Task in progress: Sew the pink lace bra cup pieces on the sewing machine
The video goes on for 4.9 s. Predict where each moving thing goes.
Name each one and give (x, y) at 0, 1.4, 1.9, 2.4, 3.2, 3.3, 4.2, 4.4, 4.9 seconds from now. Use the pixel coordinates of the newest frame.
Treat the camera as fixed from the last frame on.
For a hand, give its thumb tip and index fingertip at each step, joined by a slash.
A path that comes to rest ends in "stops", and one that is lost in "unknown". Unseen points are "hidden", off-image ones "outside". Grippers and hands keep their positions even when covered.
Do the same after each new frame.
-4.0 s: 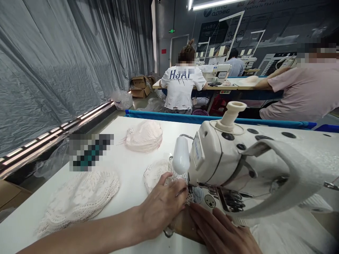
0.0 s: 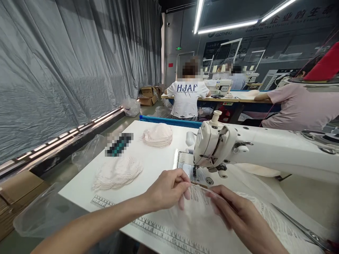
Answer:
pink lace bra cup piece: (195, 214) (192, 217) (189, 229) (200, 221) (192, 205) (192, 204) (199, 188) stops
left hand: (189, 182)/(190, 187) (197, 211)/(190, 199) (206, 217)/(193, 212) (203, 204)/(190, 201) (189, 177)/(192, 181) (194, 186)/(192, 190) (192, 180)/(195, 182) (204, 211)/(195, 194) (203, 200)/(197, 188)
right hand: (208, 190)/(212, 205) (193, 198)/(196, 208) (260, 223)/(258, 218) (209, 199)/(219, 215) (200, 199)/(194, 188) (202, 197)/(195, 188) (204, 200)/(199, 185) (203, 204)/(202, 198) (211, 192)/(202, 193)

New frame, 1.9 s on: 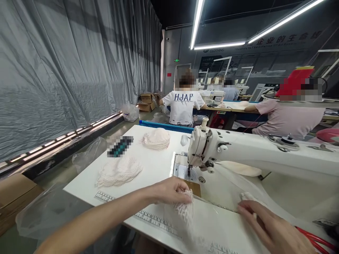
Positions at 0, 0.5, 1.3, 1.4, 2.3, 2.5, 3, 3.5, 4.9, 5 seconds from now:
pink lace bra cup piece: (183, 217) (193, 212) (186, 199) (186, 199) (192, 186) (194, 186) (194, 184) (193, 183) (192, 180) (192, 180)
left hand: (196, 203)/(186, 201) (194, 194)/(184, 193) (183, 174)/(186, 178) (188, 181)/(186, 185) (186, 178)/(189, 179) (196, 203)/(188, 189) (195, 194)/(190, 184) (183, 184)/(186, 188) (188, 188)/(188, 191) (188, 186)/(188, 189)
right hand: (240, 209)/(239, 207) (200, 191)/(207, 204) (193, 193)/(188, 185) (194, 191)/(189, 185) (196, 193)/(192, 182) (195, 196)/(194, 192) (202, 186)/(195, 188) (203, 188)/(193, 191) (196, 198)/(193, 191) (195, 200)/(193, 187)

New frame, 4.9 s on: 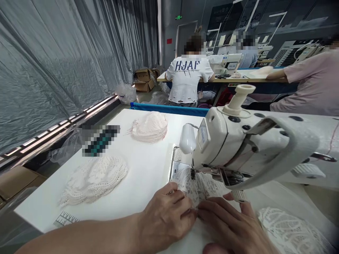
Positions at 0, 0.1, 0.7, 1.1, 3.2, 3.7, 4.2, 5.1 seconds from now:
pink lace bra cup piece: (197, 189) (196, 188) (193, 171) (194, 175) (169, 231) (162, 223) (162, 220) (165, 209)
left hand: (191, 209)/(191, 213) (192, 207)/(191, 210) (192, 188)/(192, 182) (185, 187)/(189, 189) (186, 199)/(186, 202) (179, 187)/(181, 191) (178, 186)/(183, 187) (180, 193)/(181, 199)
right hand: (205, 243)/(198, 215) (204, 243)/(199, 206) (201, 202)/(197, 175) (199, 219)/(198, 191) unknown

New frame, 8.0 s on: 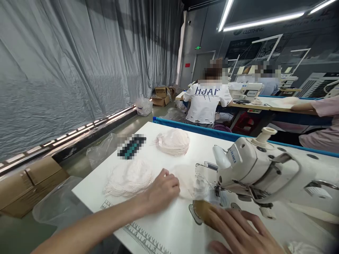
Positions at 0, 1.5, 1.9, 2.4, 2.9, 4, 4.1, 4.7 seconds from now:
pink lace bra cup piece: (191, 182) hidden outside outside outside outside outside outside

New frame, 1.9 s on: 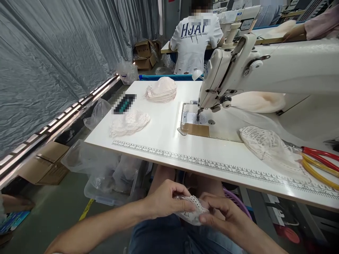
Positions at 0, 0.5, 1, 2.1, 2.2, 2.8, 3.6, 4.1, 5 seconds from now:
pink lace bra cup piece: (193, 210) (196, 209) (194, 207) (202, 210) (202, 209) (199, 210) (175, 160) (182, 132) (185, 118)
left hand: (202, 209)/(194, 208) (197, 201)/(190, 201) (196, 196)/(184, 197) (203, 215)/(200, 209) (204, 211)/(200, 207) (201, 207)/(200, 206) (195, 141)/(191, 143) (199, 127)/(197, 127) (195, 120)/(194, 121)
right hand: (198, 214)/(201, 220) (202, 218)/(209, 226) (203, 216)/(211, 224) (204, 216)/(212, 225) (205, 217)/(212, 225) (200, 211)/(206, 217) (194, 149)/(206, 162) (212, 127)/(199, 129) (207, 132)/(199, 125)

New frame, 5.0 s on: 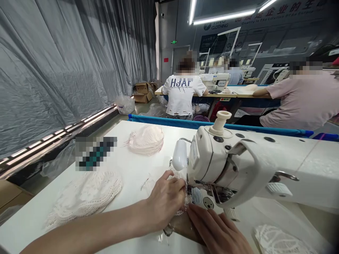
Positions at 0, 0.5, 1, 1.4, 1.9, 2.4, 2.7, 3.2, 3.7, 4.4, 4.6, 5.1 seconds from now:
pink lace bra cup piece: (168, 190) (170, 187) (169, 185) (166, 182) (167, 181) (169, 176) (171, 185) (199, 248) (202, 214) (200, 205) stops
left hand: (183, 196)/(180, 198) (184, 204)/(187, 210) (188, 204)/(189, 210) (186, 205)/(186, 210) (186, 204)/(186, 209) (187, 200)/(181, 199) (174, 205)/(177, 213) (166, 213)/(182, 213) (179, 209)/(179, 215) (176, 211)/(190, 212) (181, 211)/(192, 212) (184, 213)/(191, 213)
right hand: (201, 234)/(188, 209) (206, 239)/(190, 215) (208, 246)/(193, 222) (207, 235)/(190, 215) (201, 242)/(189, 216) (205, 230)/(191, 213) (195, 233)/(194, 206) (207, 224)/(203, 215) (214, 213)/(193, 196) (204, 236)/(192, 229) (204, 238)/(194, 227) (210, 235)/(195, 227)

